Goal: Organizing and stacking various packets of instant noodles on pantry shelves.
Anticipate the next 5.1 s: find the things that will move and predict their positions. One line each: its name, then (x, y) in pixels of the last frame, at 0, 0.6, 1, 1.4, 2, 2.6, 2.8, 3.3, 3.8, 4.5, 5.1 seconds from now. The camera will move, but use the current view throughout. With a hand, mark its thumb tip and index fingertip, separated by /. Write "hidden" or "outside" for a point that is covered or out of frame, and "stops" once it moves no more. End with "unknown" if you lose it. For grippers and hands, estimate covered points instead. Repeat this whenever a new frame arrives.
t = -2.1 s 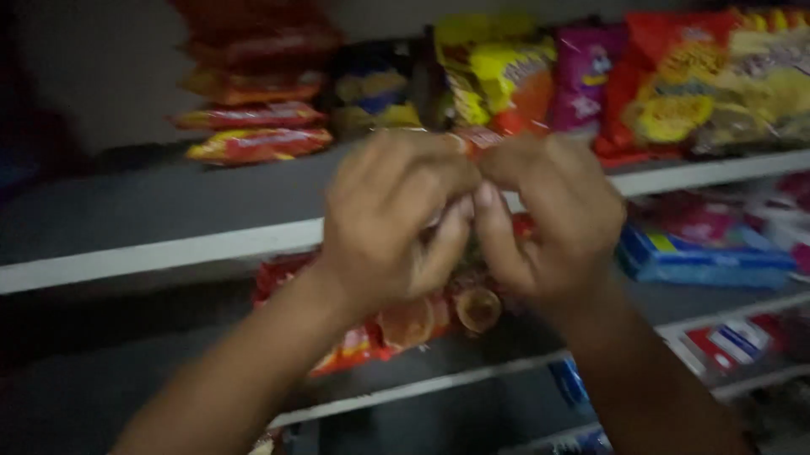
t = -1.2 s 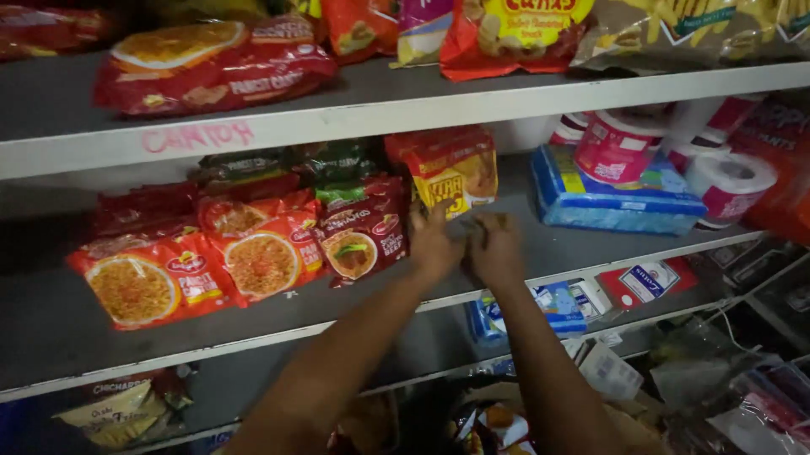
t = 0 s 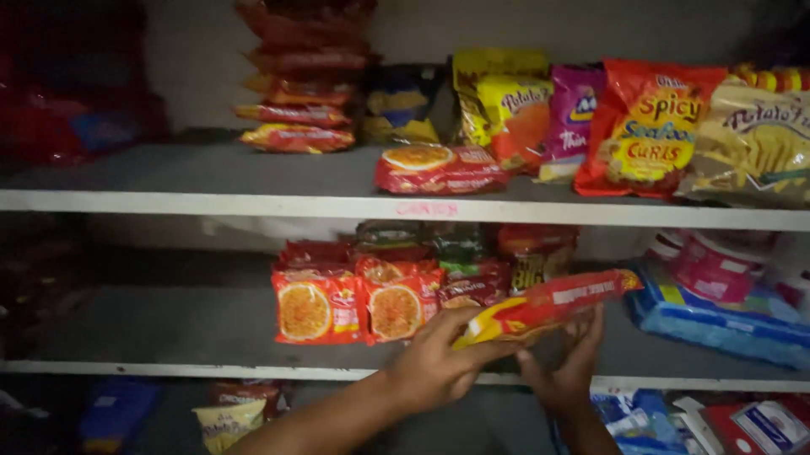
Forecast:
yellow Xtra Big noodle packet: (544, 310) (295, 116) (278, 134) (277, 166) (271, 161) stops
maroon Xtra Big noodle packet: (538, 257) (538, 257) (538, 257) (538, 257) (538, 257) (538, 257) (538, 257) (538, 257) (578, 280) (517, 300) (276, 124)
left hand: (479, 357)/(506, 343) (259, 159)/(243, 117) (247, 147)/(244, 122) (253, 178)/(244, 131) (240, 153)/(243, 135) (485, 342)/(488, 304) (549, 352)/(542, 316) (558, 313)/(526, 269) (563, 319)/(560, 311) (507, 356)/(509, 341) (222, 167)/(212, 146)
right hand: (522, 348)/(593, 306) (348, 190)/(346, 128) (314, 177)/(320, 133) (311, 163)/(307, 137) (322, 162)/(313, 146) (512, 295)/(506, 282) (563, 317)/(560, 306) (573, 343)/(581, 318) (582, 327)/(604, 296) (532, 369)/(573, 310) (357, 193)/(350, 146)

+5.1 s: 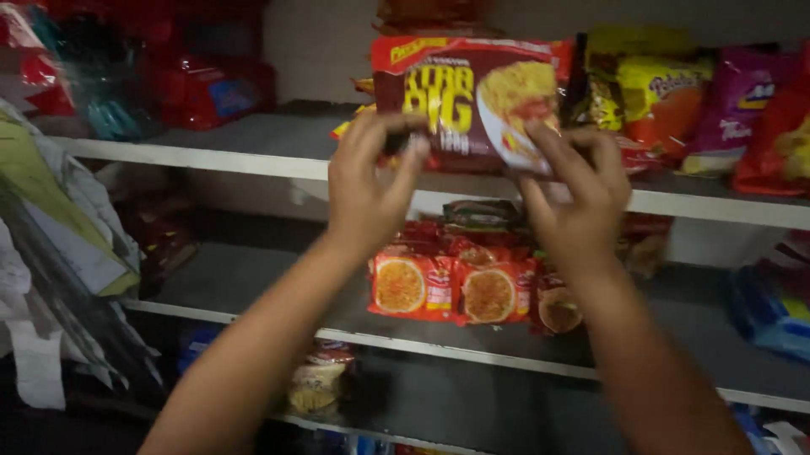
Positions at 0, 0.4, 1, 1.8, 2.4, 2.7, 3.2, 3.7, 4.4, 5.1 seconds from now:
maroon Xtra Big noodle packet: (471, 105) (420, 106) (424, 107) hidden hidden hidden hidden hidden (399, 117) (399, 117)
maroon Xtra Big noodle packet: (645, 243) (645, 243) (645, 243) (645, 243) (645, 243) (635, 245) (633, 249) (676, 284) (714, 349) (554, 144)
left hand: (421, 144)/(415, 124) (377, 108)/(362, 85) (389, 128)/(387, 98) (646, 340)/(649, 304) (649, 304)/(605, 275) (624, 285)/(588, 265) (624, 266)/(593, 275) (651, 298)/(624, 299) (687, 373)/(649, 340) (474, 157)/(408, 108)
right hand: (523, 177)/(537, 130) (469, 124)/(470, 96) (469, 130)/(463, 87) (661, 309)/(659, 295) (678, 356)/(686, 331) (684, 361)/(691, 333) (689, 362)/(697, 330) (693, 353)/(731, 319) (692, 372)/(730, 320) (559, 239)/(609, 178)

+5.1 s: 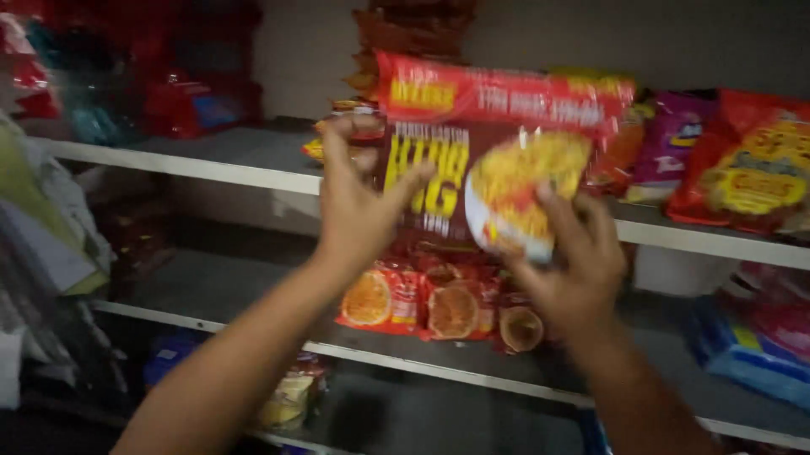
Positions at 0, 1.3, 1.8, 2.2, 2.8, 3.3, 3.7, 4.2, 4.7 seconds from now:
maroon Xtra Big noodle packet: (494, 158) (373, 95) (358, 96) stops
maroon Xtra Big noodle packet: (627, 270) (627, 270) (627, 270) (627, 270) (627, 270) (634, 296) (652, 310) (627, 368) (510, 134)
left hand: (428, 167)/(375, 125) (331, 106)/(320, 78) (496, 310)/(509, 288) (642, 369)/(638, 332) (636, 337)/(606, 294) (636, 321)/(626, 303) (646, 345)/(640, 328) (555, 419)/(568, 410) (413, 214)/(408, 171)
right hand: (509, 245)/(545, 190) (429, 104)/(445, 68) (535, 267)/(549, 245) (668, 331)/(679, 315) (643, 368)/(653, 350) (645, 381)/(653, 360) (646, 342)/(682, 318) (595, 393)/(648, 355) (517, 230)/(585, 206)

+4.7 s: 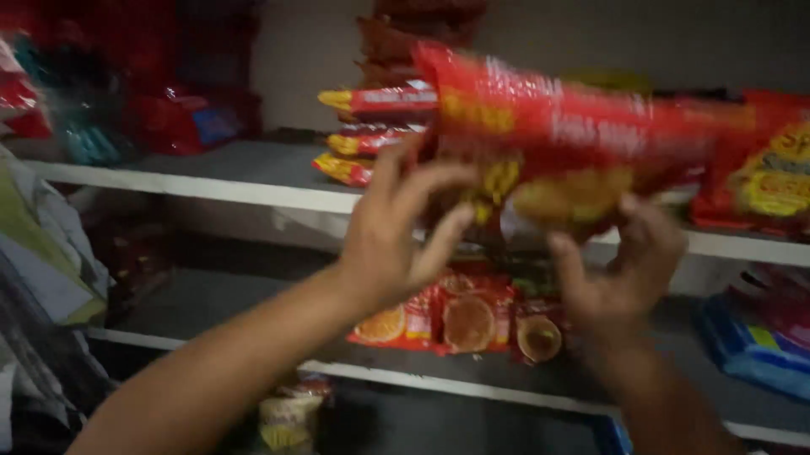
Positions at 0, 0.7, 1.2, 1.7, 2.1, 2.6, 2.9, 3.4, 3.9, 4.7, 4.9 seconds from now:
maroon Xtra Big noodle packet: (563, 145) (421, 65) (409, 73) hidden hidden hidden hidden (393, 69) stops
maroon spicy beef noodle packet: (542, 332) (542, 332) (542, 332) (542, 332) (542, 332) (560, 347) (590, 339) (658, 148) (569, 163) (527, 134) (526, 137)
left hand: (466, 222)/(466, 181) (385, 43)/(369, 15) (380, 84)/(340, 27) (467, 283)/(466, 247) (538, 365)/(523, 322) (559, 390)/(558, 346) (578, 385)/(579, 344) (604, 195)/(614, 150) (544, 187)/(555, 154) (538, 179)/(539, 168) (538, 187)/(536, 175)
right hand: (557, 234)/(628, 211) (442, 89)/(456, 45) (450, 88)/(454, 52) (528, 236)/(536, 210) (591, 342)/(608, 316) (575, 379)/(589, 340) (591, 379)/(625, 331) (651, 206)/(696, 153) (572, 198)/(578, 152) (554, 174)/(551, 151) (554, 172)/(551, 146)

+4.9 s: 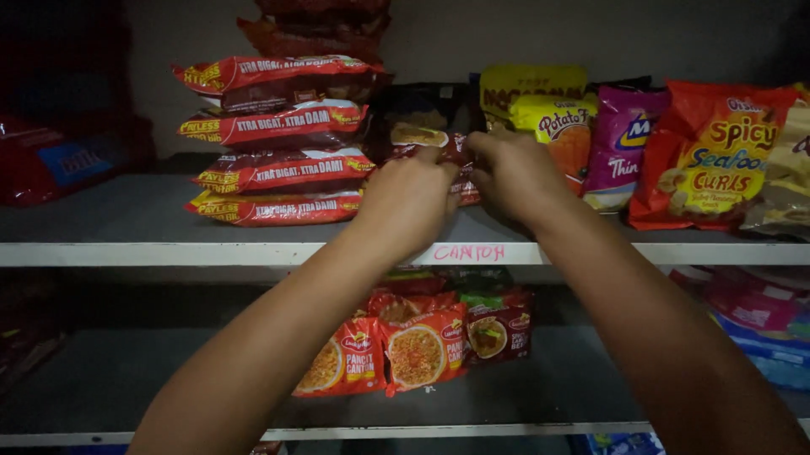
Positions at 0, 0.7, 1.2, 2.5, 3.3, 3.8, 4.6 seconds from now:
orange pancit canton packet: (424, 349) (424, 349) (424, 349) (457, 314) (430, 72) (417, 108) (421, 121)
dark red pancit canton packet: (461, 188) (443, 191) (417, 195) stops
left hand: (452, 195)/(450, 181) (456, 192)/(452, 182) (393, 336)/(392, 310) (392, 354)/(396, 344) (412, 121)/(423, 53) (439, 146)/(438, 125) (425, 266)/(431, 244)
right hand: (472, 174)/(466, 146) (474, 141)/(476, 127) (444, 328)/(443, 314) (456, 358)/(487, 334) (471, 108)/(476, 65) (468, 137)/(466, 102) (452, 224)/(445, 217)

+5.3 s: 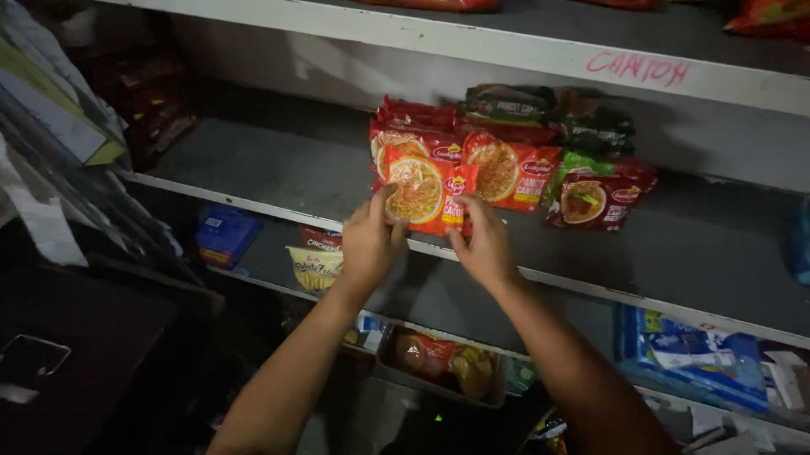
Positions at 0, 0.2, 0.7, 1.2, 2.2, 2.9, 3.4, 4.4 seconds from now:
orange pancit canton packet: (423, 192) (449, 191) outside outside outside hidden hidden outside
red pancit canton packet: (399, 148) (399, 148) (399, 148) (399, 148) (399, 148) (399, 148) (418, 170) outside
left hand: (405, 227)/(392, 189) (417, 226)/(408, 203) (595, 131)/(617, 43) outside outside (458, 194)/(457, 180) (409, 198)/(372, 161) (527, 70)/outside
right hand: (449, 229)/(458, 199) (459, 240)/(474, 206) (674, 136)/(759, 71) outside outside (483, 193)/(483, 177) (433, 229)/(437, 189) (619, 135)/(701, 59)

